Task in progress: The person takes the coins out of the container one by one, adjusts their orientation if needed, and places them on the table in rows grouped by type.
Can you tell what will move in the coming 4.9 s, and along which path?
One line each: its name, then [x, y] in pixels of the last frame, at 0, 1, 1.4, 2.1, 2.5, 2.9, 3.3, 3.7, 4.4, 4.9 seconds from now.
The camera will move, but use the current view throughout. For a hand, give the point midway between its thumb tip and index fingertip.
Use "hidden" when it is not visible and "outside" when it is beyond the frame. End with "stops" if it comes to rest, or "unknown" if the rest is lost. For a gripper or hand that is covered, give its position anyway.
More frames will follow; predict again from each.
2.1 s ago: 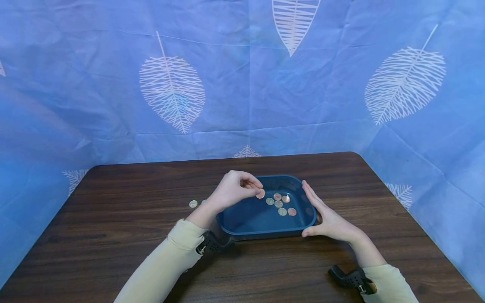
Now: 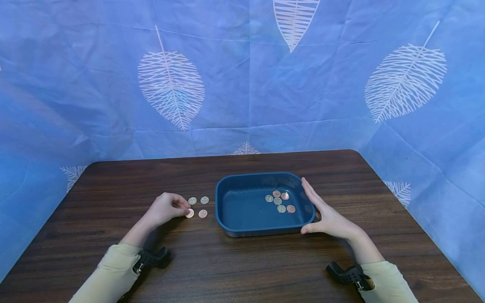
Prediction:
left hand: [195, 210] [196, 202] [210, 192] [248, 184] [268, 187] [284, 191] [295, 202] [293, 205] [290, 212] [288, 216]

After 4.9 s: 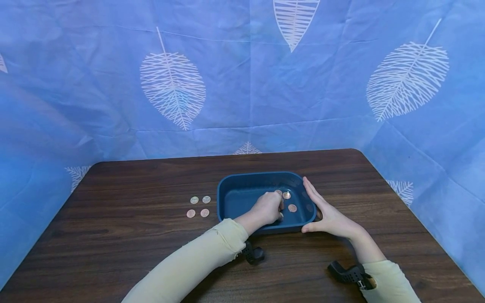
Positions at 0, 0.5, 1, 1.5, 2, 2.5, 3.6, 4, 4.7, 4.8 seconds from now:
gold coin: hidden hidden hidden hidden [291, 207] [255, 201] [182, 201] stops
left hand: [290, 215] [291, 216] [292, 216] [293, 211] [297, 207] [262, 199] [191, 198] stops

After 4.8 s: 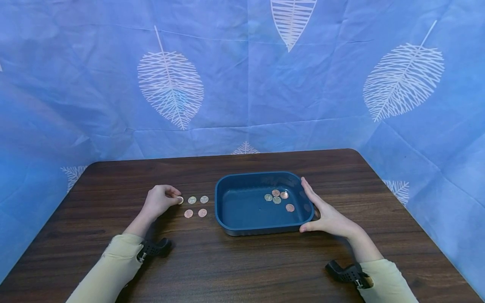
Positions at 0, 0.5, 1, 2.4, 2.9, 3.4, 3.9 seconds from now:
left hand: [186, 198] [186, 198] [191, 187] [286, 193] [299, 203] [299, 204] [299, 213]

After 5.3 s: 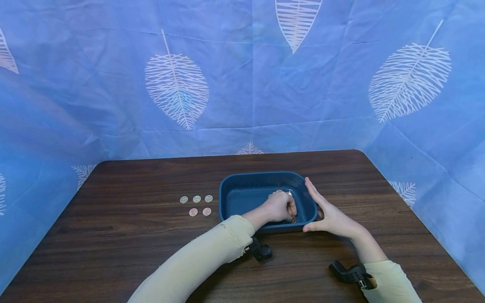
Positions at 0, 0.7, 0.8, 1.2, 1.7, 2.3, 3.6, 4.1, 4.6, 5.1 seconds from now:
copper coin: [294, 219] [295, 216] [297, 216] [293, 214] [263, 203] [228, 196] [180, 213] stops
left hand: [301, 219] [304, 214] [306, 213] [302, 210] [271, 199] [234, 192] [186, 209] [186, 210] [194, 198] [222, 186]

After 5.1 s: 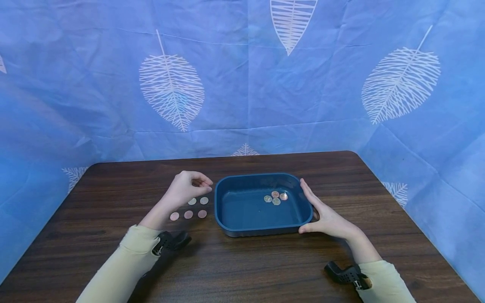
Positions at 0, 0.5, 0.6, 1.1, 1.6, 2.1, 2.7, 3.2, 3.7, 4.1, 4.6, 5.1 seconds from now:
gold coin: [268, 199] [268, 199] [268, 199] [268, 199] [268, 199] [269, 199] [268, 205] [267, 207] [265, 206] [266, 196] [247, 191] [224, 187]
left hand: [217, 187] [240, 186] [246, 186] [269, 185] [276, 194] [276, 197] [275, 205] [273, 207] [273, 204] [272, 193] [252, 187] [228, 182]

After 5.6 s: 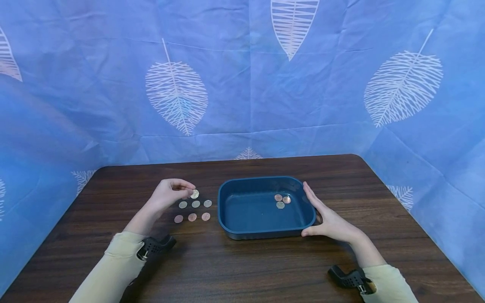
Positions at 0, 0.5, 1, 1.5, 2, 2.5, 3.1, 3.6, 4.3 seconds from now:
gold coin: [195, 194] [175, 200] [170, 204] stops
left hand: [199, 189] [180, 195] [176, 200] [175, 203] [175, 200] [201, 184] [238, 177] [263, 179] [284, 187]

